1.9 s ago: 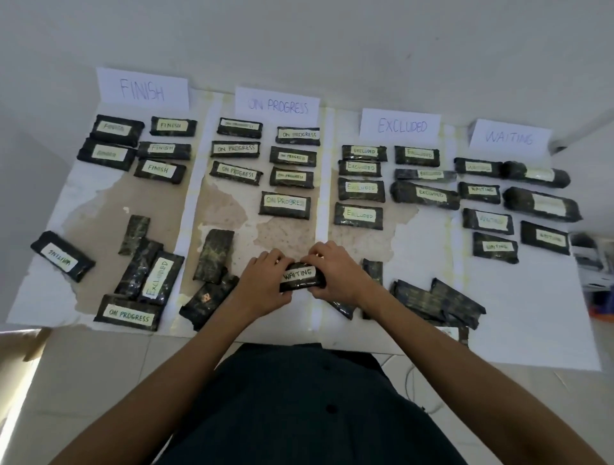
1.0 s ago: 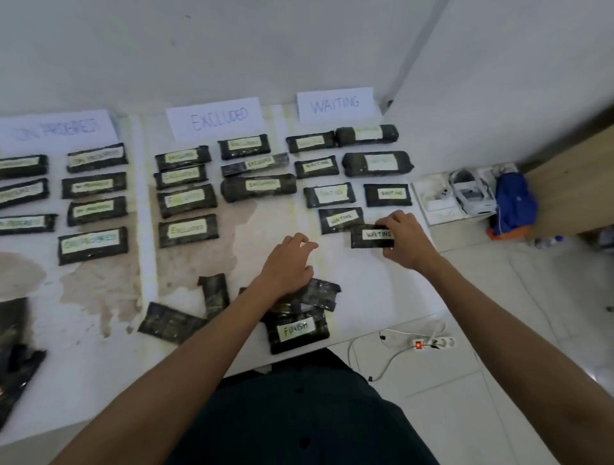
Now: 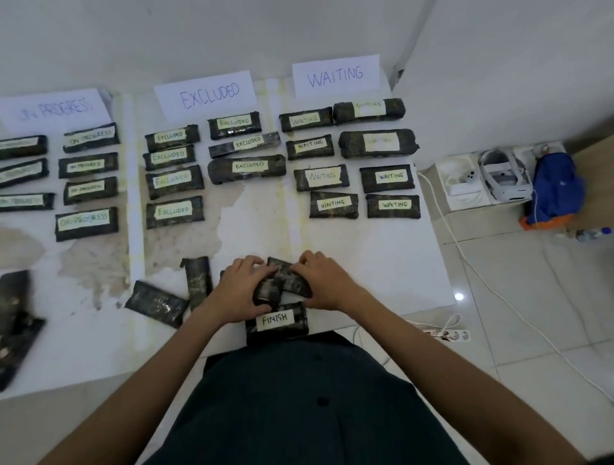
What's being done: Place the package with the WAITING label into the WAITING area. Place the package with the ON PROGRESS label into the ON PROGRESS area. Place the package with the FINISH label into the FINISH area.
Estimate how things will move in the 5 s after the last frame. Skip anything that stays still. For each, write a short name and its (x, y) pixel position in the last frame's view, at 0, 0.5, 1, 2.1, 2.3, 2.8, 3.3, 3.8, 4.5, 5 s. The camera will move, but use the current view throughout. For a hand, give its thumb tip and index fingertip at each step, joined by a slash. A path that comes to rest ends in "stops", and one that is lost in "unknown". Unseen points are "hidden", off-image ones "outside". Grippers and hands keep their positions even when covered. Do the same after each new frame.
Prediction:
black package labeled ON PROGRESS: (291, 278) (302, 257) (285, 251) (83, 263) (36, 260) (26, 232) (19, 231) stops
black package labeled FINISH: (11, 297) (11, 297) (11, 297) (11, 297) (11, 297) (11, 297) (13, 296) (8, 292) outside outside
black package with faint EXCLUDED label: (261, 287) (249, 272) (255, 271) stops
left hand: (271, 309)/(273, 268) (252, 284)/(256, 257) (262, 271)/(267, 230) (83, 282)/(77, 249) (37, 278)/(29, 248) (16, 249)/(17, 218) (29, 282)/(6, 273) outside outside outside
right hand: (303, 301)/(294, 268) (319, 261)/(313, 252) (297, 252)/(292, 239) (91, 274)/(82, 234) (70, 261)/(62, 229) (88, 239)/(83, 222) (51, 261)/(44, 241) (22, 277)/(20, 260) outside/(6, 263) outside

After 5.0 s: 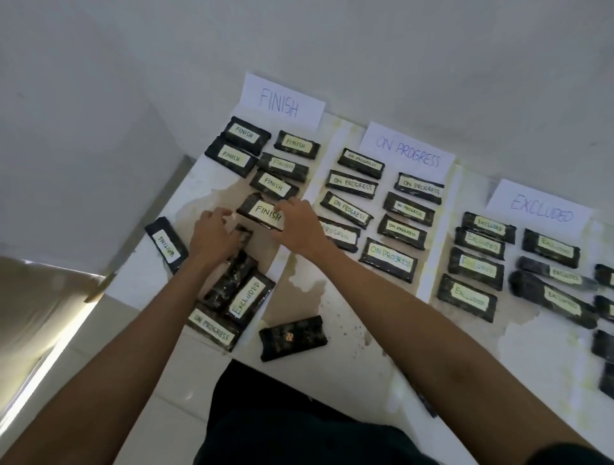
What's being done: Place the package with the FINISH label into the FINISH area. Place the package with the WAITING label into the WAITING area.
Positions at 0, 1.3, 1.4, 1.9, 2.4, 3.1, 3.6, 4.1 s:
small black package labeled FINISH: (236, 240) (210, 210) (210, 195) (214, 186) stops
black package labeled WAITING: (167, 244) (167, 244) (167, 244) (167, 244) (168, 243) (196, 252) (236, 264) (340, 297)
left hand: (238, 229)/(230, 214) (203, 209)/(204, 205) (195, 193)/(192, 184) (187, 196)/(183, 178) (193, 260)/(153, 250) (175, 274)/(186, 240) (218, 279)/(226, 248) (323, 306)/(334, 278)
right hand: (271, 232)/(278, 209) (209, 227)/(217, 204) (212, 210)/(216, 191) (219, 194)/(220, 180) (202, 256)/(202, 233) (215, 259)/(224, 228) (253, 277)/(259, 248) (366, 333)/(384, 299)

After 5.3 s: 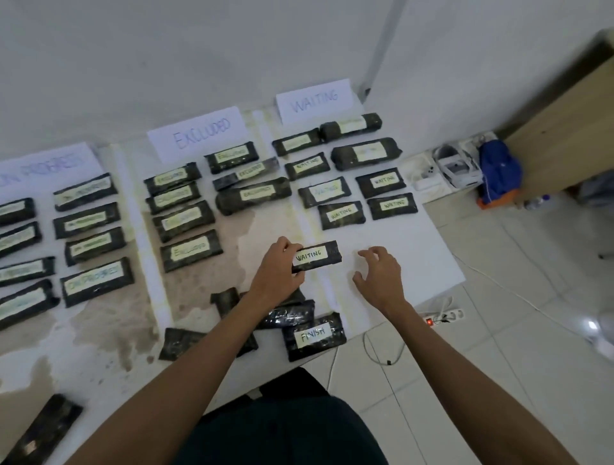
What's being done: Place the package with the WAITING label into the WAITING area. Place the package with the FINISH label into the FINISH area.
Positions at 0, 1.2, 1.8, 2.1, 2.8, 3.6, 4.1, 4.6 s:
black package labeled WAITING: (314, 256) (357, 240) stops
thick black package labeled FINISH: (314, 336) (314, 336) (315, 338) (311, 338) (247, 336) outside outside outside
left hand: (302, 270)/(300, 247) (338, 272)/(342, 256) (307, 367)/(308, 324) (295, 366)/(300, 323) (200, 363)/(193, 311) outside outside outside
right hand: (356, 277)/(361, 256) (377, 273)/(382, 257) (331, 354)/(319, 317) (332, 361)/(321, 324) (270, 361)/(266, 313) outside outside outside

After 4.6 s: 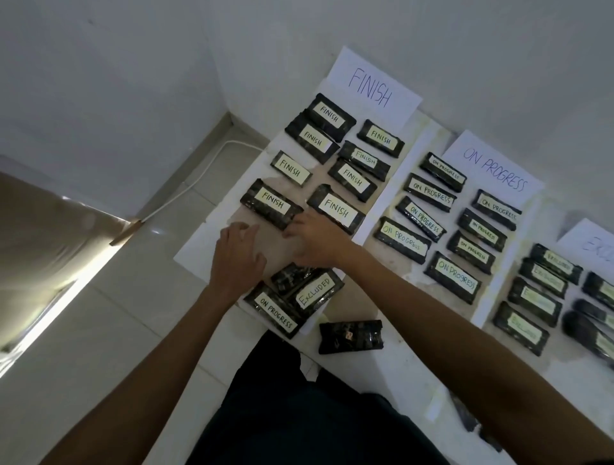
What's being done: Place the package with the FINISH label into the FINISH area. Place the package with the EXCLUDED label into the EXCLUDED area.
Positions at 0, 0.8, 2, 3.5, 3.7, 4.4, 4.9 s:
slim black package labeled FINISH: (291, 276) (316, 251) (312, 239) stops
wide black package labeled EXCLUDED: (316, 290) (316, 290) (316, 290) (459, 330) (514, 355) (582, 373) (587, 377)
left hand: (259, 258)/(252, 233) (303, 262)/(305, 248) (292, 247)/(291, 232) (416, 319)/(428, 297) (461, 338)/(474, 317) (503, 373)/(514, 359) (485, 392)/(493, 369)
right hand: (293, 256)/(286, 235) (324, 259)/(333, 220) (315, 253)/(318, 229) (449, 350)/(460, 313) (503, 371)/(516, 338) (573, 385)/(586, 359) (505, 386)/(524, 375)

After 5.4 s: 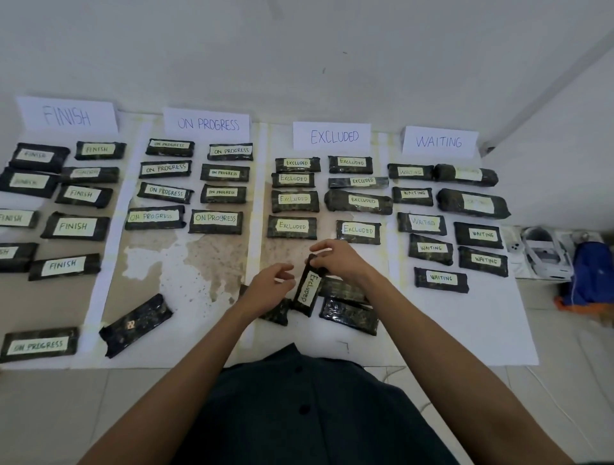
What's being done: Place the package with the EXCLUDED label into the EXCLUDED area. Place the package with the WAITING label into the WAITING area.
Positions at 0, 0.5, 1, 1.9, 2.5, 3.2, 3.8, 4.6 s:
slim black package labeled EXCLUDED: (309, 286) (301, 283) (292, 257) stops
black package with faint EXCLUDED label: (343, 290) (343, 290) (343, 290) (344, 281) (345, 270) (364, 261) stops
glossy black package labeled WAITING: (349, 315) (349, 315) (349, 315) (349, 315) (349, 315) (349, 315) (364, 295) (358, 283)
left hand: (293, 278)/(293, 263) (297, 273)/(297, 271) (280, 261)/(277, 258) (305, 287)/(310, 262) (330, 280)/(324, 255) (350, 270)/(363, 245) (348, 282)/(352, 273) (352, 286)/(354, 271)
right hand: (311, 264)/(310, 253) (297, 260)/(307, 242) (307, 274)/(300, 246) (353, 296)/(347, 281) (346, 282)/(348, 271) (372, 291)/(371, 285) (375, 307)/(368, 295) (358, 296)/(366, 280)

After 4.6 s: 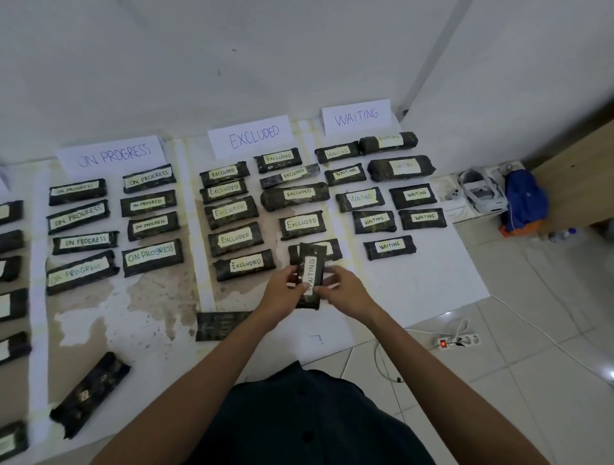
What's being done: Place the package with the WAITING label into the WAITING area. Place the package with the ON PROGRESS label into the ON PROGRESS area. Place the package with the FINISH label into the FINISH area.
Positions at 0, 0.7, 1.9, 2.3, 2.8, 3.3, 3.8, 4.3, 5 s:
glossy black package labeled WAITING: (310, 276) (418, 250) (435, 244) stops
black package labeled ON PROGRESS: (224, 325) (224, 325) (224, 325) (218, 327) (227, 320) (171, 323) (144, 316) (154, 292) (133, 301)
black package with orange sticker: (89, 394) (89, 394) (89, 394) (89, 394) (89, 394) (89, 394) (89, 394) (89, 394) (69, 381)
left hand: (306, 281)/(304, 265) (382, 254)/(386, 234) (256, 298)/(262, 272) (196, 336)/(191, 307) (195, 342)/(196, 311) (188, 327)/(182, 305) (161, 333)/(143, 293) (157, 312)/(157, 273) (70, 391)/(73, 359)
right hand: (314, 289)/(318, 271) (439, 252)/(429, 230) (304, 295)/(295, 270) (237, 348)/(228, 317) (245, 325)/(241, 315) (180, 344)/(180, 345) (174, 325)/(172, 313) (179, 305)/(185, 280) (120, 355)/(118, 332)

